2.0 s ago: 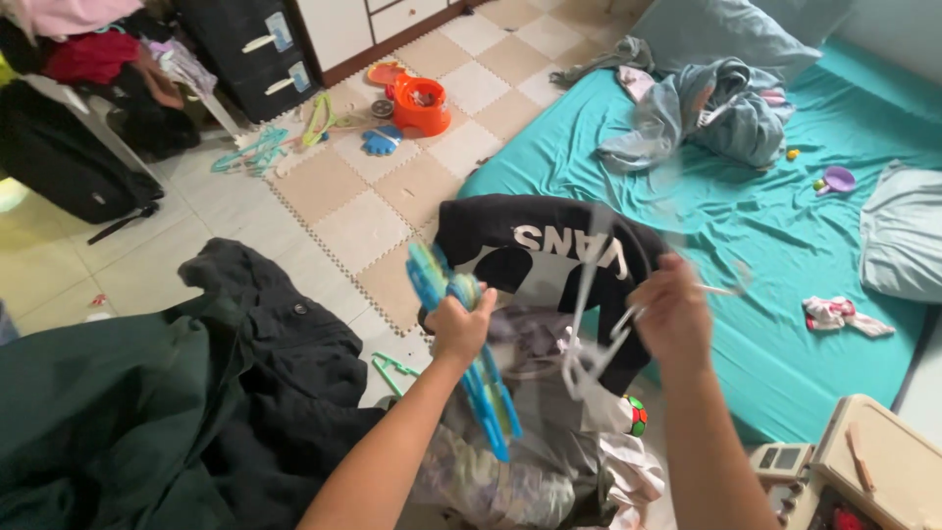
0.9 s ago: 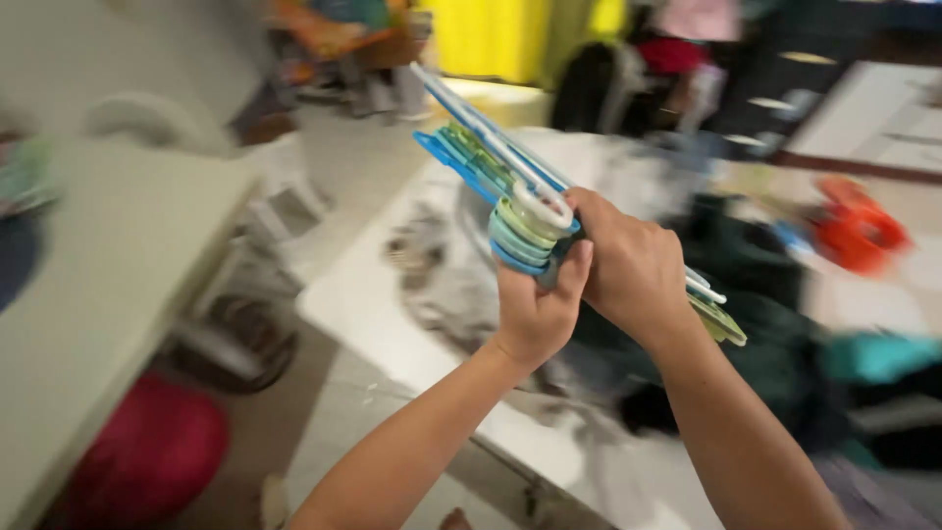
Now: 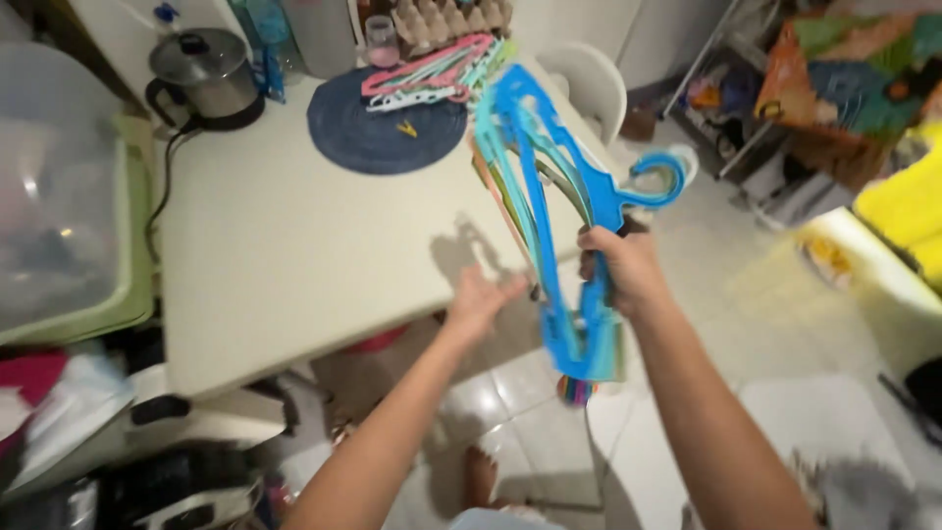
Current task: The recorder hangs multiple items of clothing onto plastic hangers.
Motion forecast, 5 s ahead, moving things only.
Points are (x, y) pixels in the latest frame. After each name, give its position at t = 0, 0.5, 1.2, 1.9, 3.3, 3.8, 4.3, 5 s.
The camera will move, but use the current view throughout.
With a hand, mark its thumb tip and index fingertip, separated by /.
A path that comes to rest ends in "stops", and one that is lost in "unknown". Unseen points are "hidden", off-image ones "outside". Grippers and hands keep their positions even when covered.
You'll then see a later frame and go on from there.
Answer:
bunch of blue and green hangers: (559, 221) (491, 115) (426, 53) (397, 43) hidden hidden hidden hidden
left hand: (522, 283)/(483, 266) (439, 164)/(447, 161) (383, 107)/(372, 81) (473, 116)/(473, 90) outside outside outside outside
right hand: (584, 239)/(588, 231) (508, 135)/(500, 148) (413, 79)/(401, 118) (521, 111)/(524, 117) outside outside outside outside

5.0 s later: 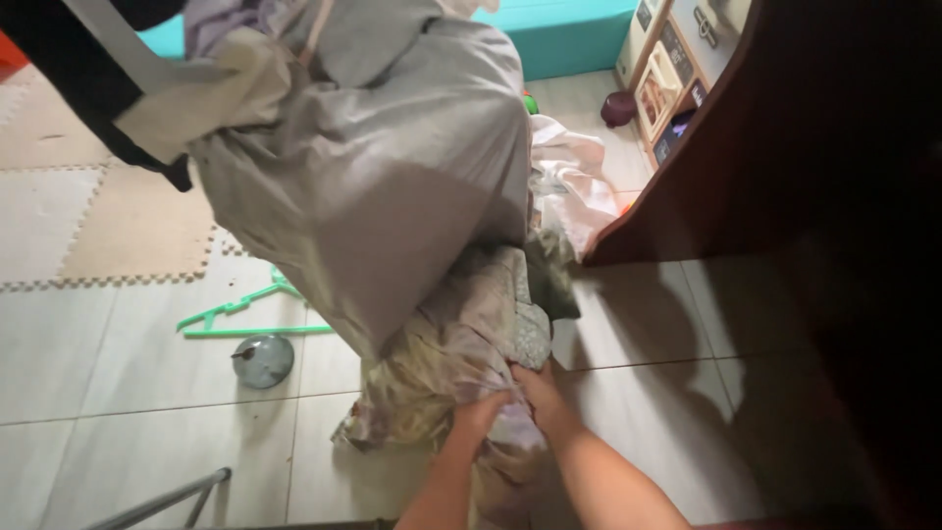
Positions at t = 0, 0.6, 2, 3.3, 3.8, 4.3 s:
pastel tie-dye garment: (449, 375) (672, 367) hidden hidden hidden hidden
gray-green floral garment: (518, 309) (653, 205) hidden hidden hidden hidden
dark olive garment: (551, 272) (734, 163) hidden hidden hidden hidden
left hand: (506, 388)/(494, 380) (623, 345)/(600, 332) unknown
right hand: (509, 361)/(516, 335) (641, 301)/(697, 267) outside outside outside outside

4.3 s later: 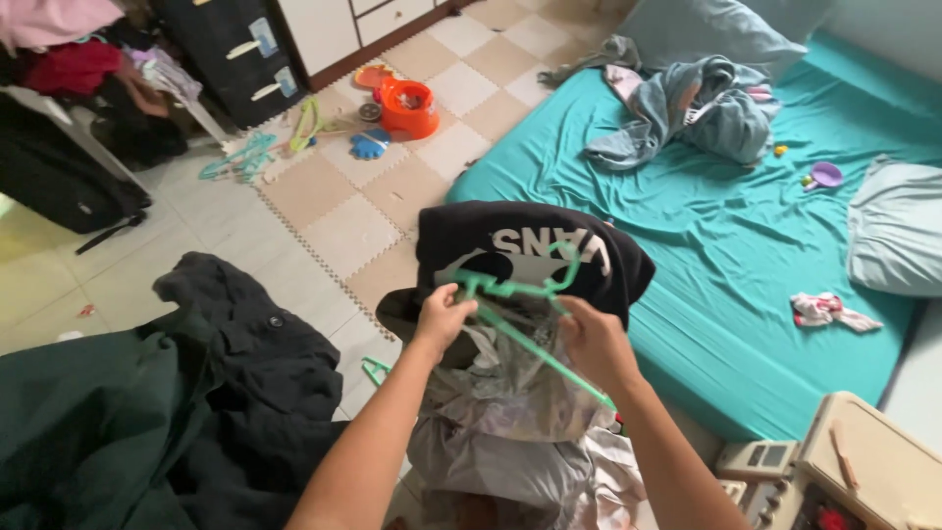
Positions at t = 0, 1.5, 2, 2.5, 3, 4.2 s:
gray-green floral garment: (508, 346) (508, 346) (508, 346) (508, 346) (508, 346) (483, 333)
mint green plastic hanger: (523, 317) (483, 325) (451, 322) (397, 335) (387, 375) (478, 346)
cream plastic hanger: hidden (466, 305) (452, 309) (466, 307) (476, 336) (539, 246)
left hand: (475, 304)/(456, 285) (449, 305)/(433, 288) (412, 290)/(410, 287) (397, 280)/(396, 272) (394, 296)/(380, 271) (467, 267)/(479, 274)
right hand: (563, 318)/(558, 298) (493, 326)/(491, 310) (460, 312)/(456, 297) (482, 320)/(483, 311) (510, 335)/(516, 334) (573, 272)/(568, 278)

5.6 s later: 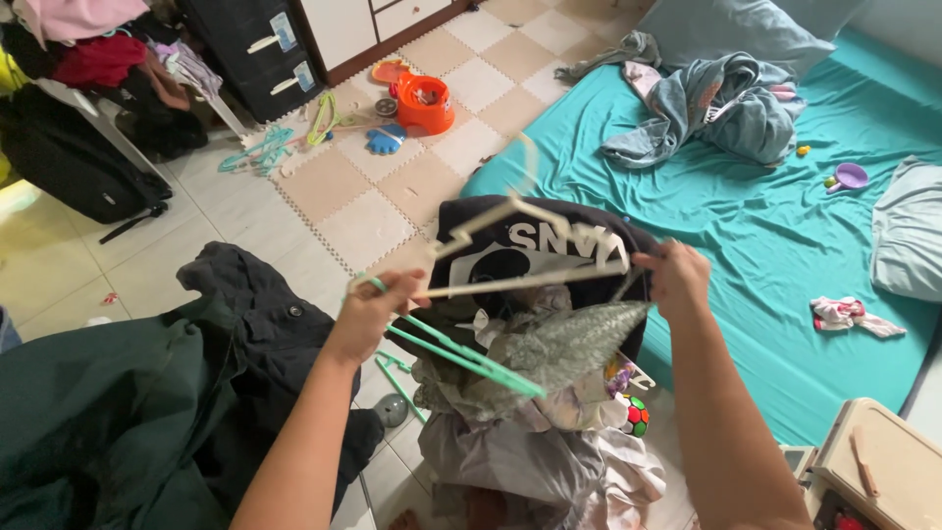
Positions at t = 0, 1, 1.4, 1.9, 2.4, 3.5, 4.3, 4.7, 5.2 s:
pastel tie-dye garment: (559, 400) (559, 400) (559, 400) (545, 381) (531, 363) (553, 369) stops
gray-green floral garment: (552, 346) (517, 360) (517, 360) (521, 356) (516, 288) (442, 242) (483, 292) (495, 295) (514, 300)
mint green plastic hanger: (456, 350) (448, 332) (445, 360) (413, 356) (430, 373) (528, 371) (493, 416) (494, 386) (440, 380)
cream plastic hanger: (523, 250) (545, 263) (448, 339) (432, 379) (479, 395) (535, 363) (515, 415) (508, 390) (454, 372)
cream plastic hanger: (636, 375) (636, 375) (636, 375) (636, 375) hidden hidden (590, 260) (509, 262) (616, 323)
purple and orange patterned garment: (618, 383) (618, 383) (618, 383) (618, 383) (618, 383) (618, 383) (583, 289) (526, 295) (525, 313)
left hand: (414, 280)/(424, 278) (379, 264)/(375, 259) (461, 284)/(469, 305) (431, 300)/(429, 287) (500, 342)/(473, 297) (459, 266)/(455, 253) (514, 325)/(502, 325) (528, 283)/(516, 275) (425, 254)/(427, 268)
right hand: (663, 248)/(655, 250) (559, 286)/(555, 286) (484, 349)/(473, 338) (515, 373)/(512, 340) (537, 265)/(530, 249) (565, 295)/(569, 305) (618, 267)/(611, 274) (560, 292)/(554, 275) (666, 289)/(647, 290)

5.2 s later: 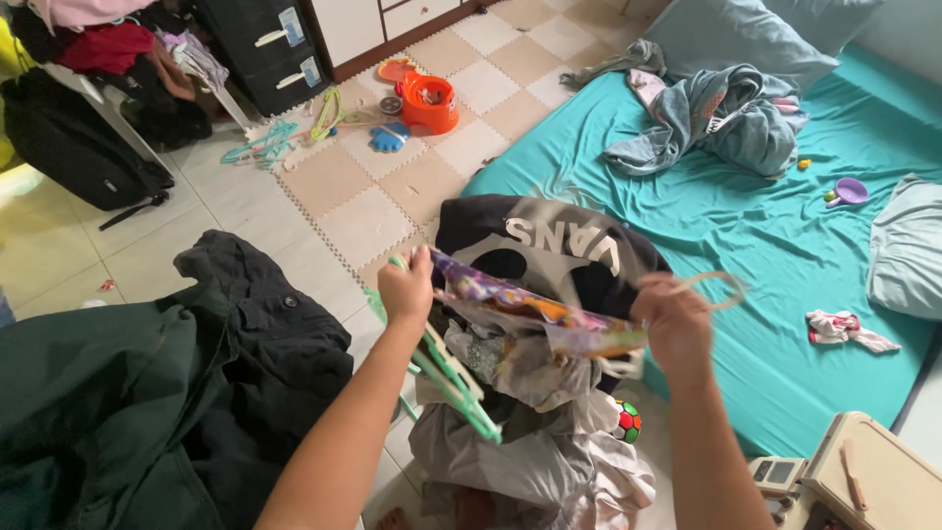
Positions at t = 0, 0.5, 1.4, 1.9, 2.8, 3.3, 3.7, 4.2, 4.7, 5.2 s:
pastel tie-dye garment: (545, 371) (545, 371) (545, 371) (545, 371) (460, 290) (429, 294) (441, 253) (396, 254) (268, 219) hidden
gray-green floral garment: (478, 350) (478, 350) (478, 350) (478, 350) (478, 350) (515, 340) (504, 245) (506, 286) (171, 326) (101, 463)
mint green plastic hanger: (439, 375) (499, 397) (451, 381) (415, 365) (473, 344) (457, 391) (501, 329) (446, 365) (430, 402) (409, 429)
cream plastic hanger: (453, 368) (512, 405) (460, 381) (426, 362) (505, 350) (465, 385) (536, 339) (481, 362) (431, 383) (412, 410)
cream plastic hanger: (618, 324) (594, 229) (549, 328) (460, 321) (515, 349) (473, 379) (545, 339) (483, 362) (423, 384) (403, 414)
purple and orange patterned garment: (530, 309) (511, 332) (511, 332) (511, 332) (449, 264) hidden hidden hidden hidden (196, 259)
left hand: (428, 248)/(430, 263) (543, 324)/(538, 279) (452, 263)/(470, 280) (404, 268)/(427, 285) (469, 293)/(469, 276) (431, 293)/(429, 279) (494, 281)/(477, 248) (428, 285)/(420, 262) (308, 314)/(321, 294) (334, 329)/(339, 310)
right hand: (669, 292)/(650, 292) (647, 232)/(637, 224) (573, 291)/(564, 294) (489, 303)/(492, 277) (518, 292)/(524, 267) (524, 320)/(532, 316) (509, 245)/(506, 225) (497, 245)/(496, 208) (122, 311)/(138, 285) (174, 377)/(150, 324)

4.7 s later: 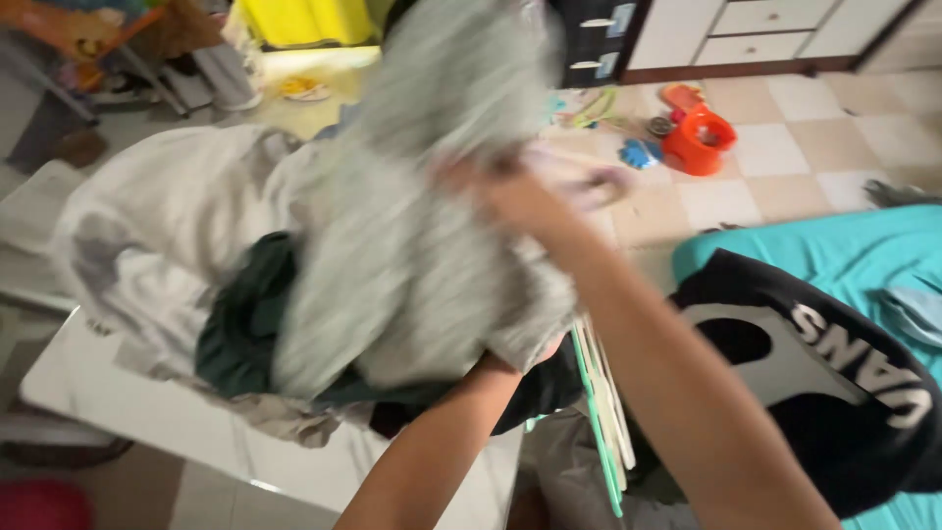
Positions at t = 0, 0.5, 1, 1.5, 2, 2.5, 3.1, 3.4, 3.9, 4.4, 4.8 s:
gray-green floral garment: (427, 221) (334, 288) (385, 260) stops
mint green plastic hanger: (596, 420) (569, 430) (597, 388) (611, 404) (621, 385) (628, 379) (677, 437) (674, 408) (673, 405) (669, 404) (669, 413)
cream plastic hanger: (606, 405) (581, 416) (606, 394) (621, 419) (635, 400) (647, 389) (688, 444) (680, 413) (685, 407) (702, 390) (705, 411)
cream plastic hanger: (617, 405) (587, 417) (610, 400) (626, 426) (641, 406) (654, 393) (694, 448) (684, 417) (690, 412) (711, 396) (714, 417)
small teal plastic hanger: hidden hidden (681, 379) (681, 379) (690, 374) (779, 399) (838, 405) (819, 413) (817, 382) (835, 396) (870, 439)
dark olive garment: (673, 473) (673, 473) (673, 473) (673, 473) (673, 473) (673, 473) (673, 473) (673, 473) (689, 444) (776, 474) (776, 474)
small white garment: hidden hidden (646, 405) (646, 405) (646, 405) (706, 410) (771, 457) (781, 422) (754, 415) (776, 430) (776, 442)
left hand: (538, 277)/(556, 266) (558, 304)/(565, 289) (665, 344)/(659, 350) (675, 363)/(664, 364) (676, 345)/(666, 353) (663, 324)/(661, 315) (758, 411)/(745, 402) (727, 364)/(705, 369) (716, 326)/(714, 307) (729, 304)/(738, 305) (770, 347)/(769, 363)
right hand: (459, 201)/(468, 186) (466, 272)/(467, 221) (728, 417)/(723, 416) (666, 423)/(674, 427) (656, 406)/(679, 403) (753, 423)/(757, 417) (698, 395)/(706, 367) (727, 420)/(744, 409) (750, 456)/(757, 493) (696, 372)/(709, 354) (718, 385)/(765, 338)

